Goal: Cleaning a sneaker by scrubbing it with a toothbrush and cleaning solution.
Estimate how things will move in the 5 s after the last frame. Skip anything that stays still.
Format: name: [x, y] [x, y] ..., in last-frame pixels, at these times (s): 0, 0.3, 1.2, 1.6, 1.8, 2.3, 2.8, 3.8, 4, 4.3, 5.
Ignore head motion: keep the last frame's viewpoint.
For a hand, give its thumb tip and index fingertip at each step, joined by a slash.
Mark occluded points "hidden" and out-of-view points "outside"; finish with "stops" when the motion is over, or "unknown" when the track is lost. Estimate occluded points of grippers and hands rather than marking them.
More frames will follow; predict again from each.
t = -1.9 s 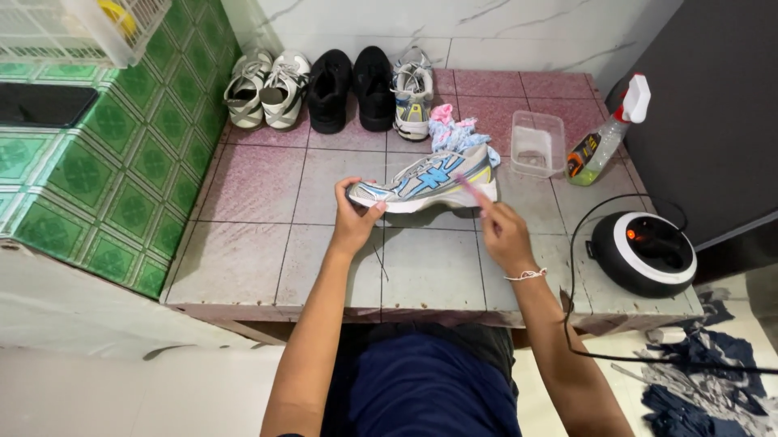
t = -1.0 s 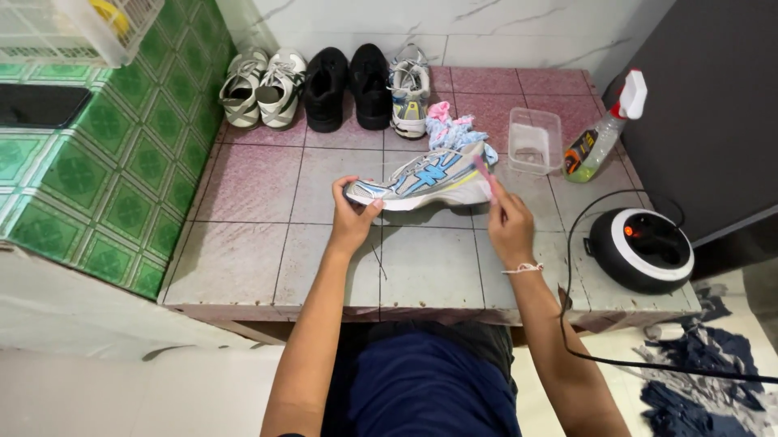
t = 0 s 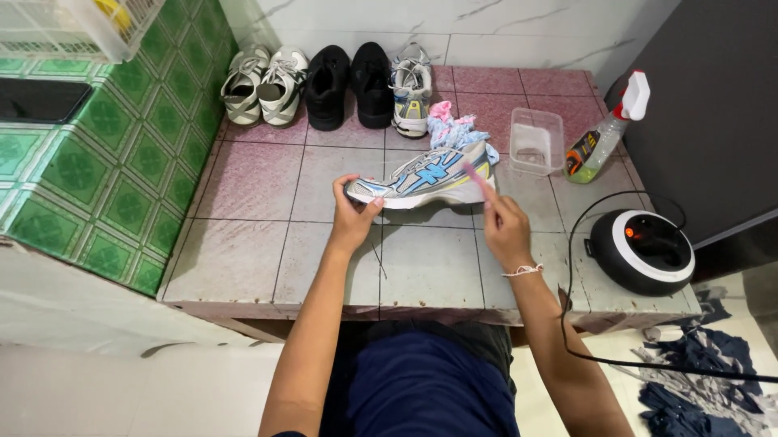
pink toothbrush: [481, 185] [475, 188] [482, 184] [467, 194] [472, 189] [467, 190] [468, 191] [466, 191] [484, 186] [470, 192] [491, 182]
right hand: [488, 205]/[482, 185] [484, 208]/[477, 191] [491, 204]/[488, 183] [479, 214]/[469, 194] [482, 210]/[474, 193] [481, 212]/[473, 192] [479, 214]/[471, 194] [479, 213]/[472, 193] [489, 206]/[483, 185] [480, 214]/[473, 193] [495, 203]/[493, 181]

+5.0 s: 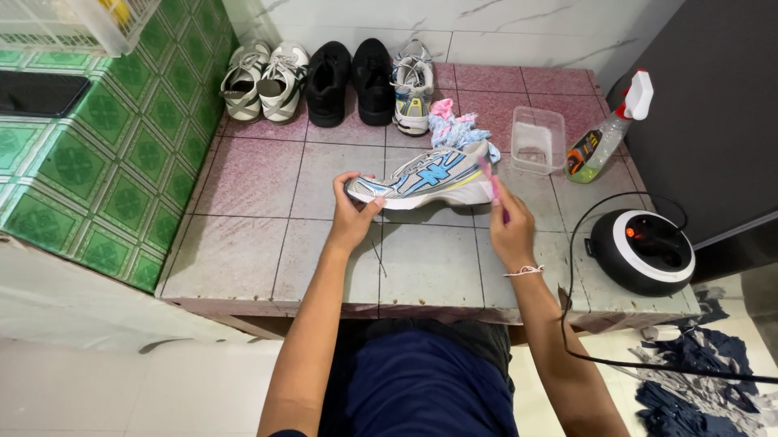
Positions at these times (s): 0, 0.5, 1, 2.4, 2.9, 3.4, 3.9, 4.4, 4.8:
pink toothbrush: [492, 181] [476, 188] [476, 188] [485, 180] [497, 177] [483, 181] [494, 178] [496, 177] [488, 180]
right hand: [497, 202]/[494, 179] [484, 206]/[478, 190] [486, 208]/[480, 188] [493, 203]/[487, 184] [500, 197]/[497, 173] [491, 202]/[486, 181] [497, 200]/[495, 179] [502, 198]/[500, 178] [494, 202]/[490, 182]

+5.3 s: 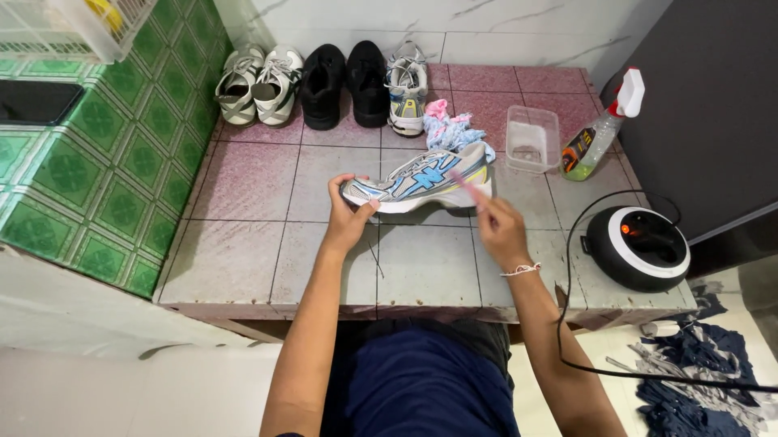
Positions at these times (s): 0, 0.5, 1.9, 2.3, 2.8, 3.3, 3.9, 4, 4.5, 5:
pink toothbrush: [469, 189] [479, 187] [494, 178] [491, 184] [486, 184] [488, 176] [468, 191] [489, 176] stops
right hand: [481, 209]/[473, 193] [487, 205]/[480, 189] [497, 200]/[494, 178] [492, 202]/[490, 183] [494, 202]/[487, 183] [495, 201]/[490, 178] [481, 211]/[470, 198] [497, 200]/[492, 176] [497, 197]/[494, 176] [499, 197]/[498, 176]

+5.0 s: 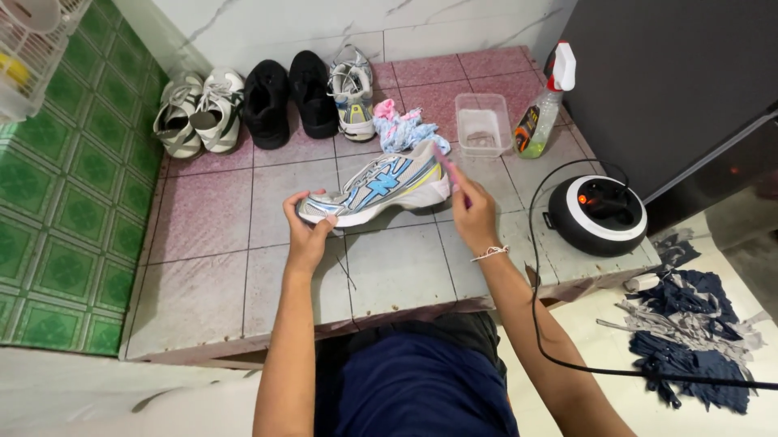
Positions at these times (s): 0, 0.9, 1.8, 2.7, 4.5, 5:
grey sneaker with blue logo: [377, 188] [377, 187] [378, 187] [376, 196] [384, 212] [384, 212]
pink toothbrush: [447, 168] [421, 188] [446, 170] [439, 176] [475, 168] [467, 174]
left hand: [338, 217]/[309, 196] [337, 219]/[309, 196] [338, 217]/[309, 196] [351, 236]/[318, 207] unknown
right hand: [456, 188]/[451, 169] [439, 207]/[426, 191] [456, 191]/[449, 170] [449, 198]/[439, 184] [482, 191]/[479, 167] [474, 194]/[468, 178]

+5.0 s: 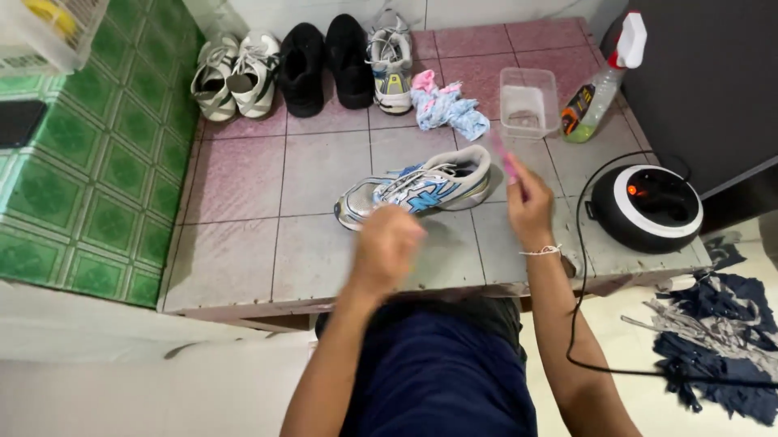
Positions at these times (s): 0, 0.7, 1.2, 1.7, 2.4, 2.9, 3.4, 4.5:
grey sneaker with blue logo: [418, 191] [421, 168] [419, 159] [416, 163] stops
pink toothbrush: [507, 160] [432, 194] [435, 178] [454, 172] [476, 180] [458, 174] [452, 176] [468, 168]
left hand: [429, 242]/[419, 236] [398, 214]/[343, 174] [373, 190]/[341, 175] [372, 196]/[341, 179] [377, 201]/[346, 181] stops
right hand: [512, 182]/[508, 165] [460, 210]/[446, 195] [457, 197]/[448, 187] [474, 188]/[469, 182] [477, 189]/[470, 182] [474, 192]/[467, 184] [471, 194]/[463, 179] [472, 193]/[466, 177]

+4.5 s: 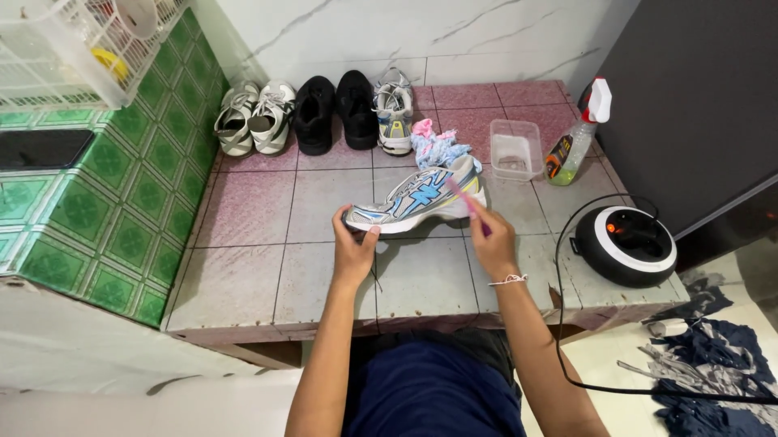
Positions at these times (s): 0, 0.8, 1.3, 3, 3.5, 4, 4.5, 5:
grey sneaker with blue logo: [419, 198] [419, 199] [420, 199] [431, 223] [431, 223] [431, 223] [426, 217] [418, 187]
pink toothbrush: [466, 199] [453, 205] [448, 209] [516, 161] [516, 159] [520, 165] [533, 162] [475, 184]
right hand: [470, 221]/[464, 207] [463, 226]/[454, 211] [462, 225]/[455, 211] [521, 185]/[516, 162] [518, 185]/[516, 163] [521, 192]/[518, 170] [530, 187]/[537, 167] [489, 204]/[481, 188]

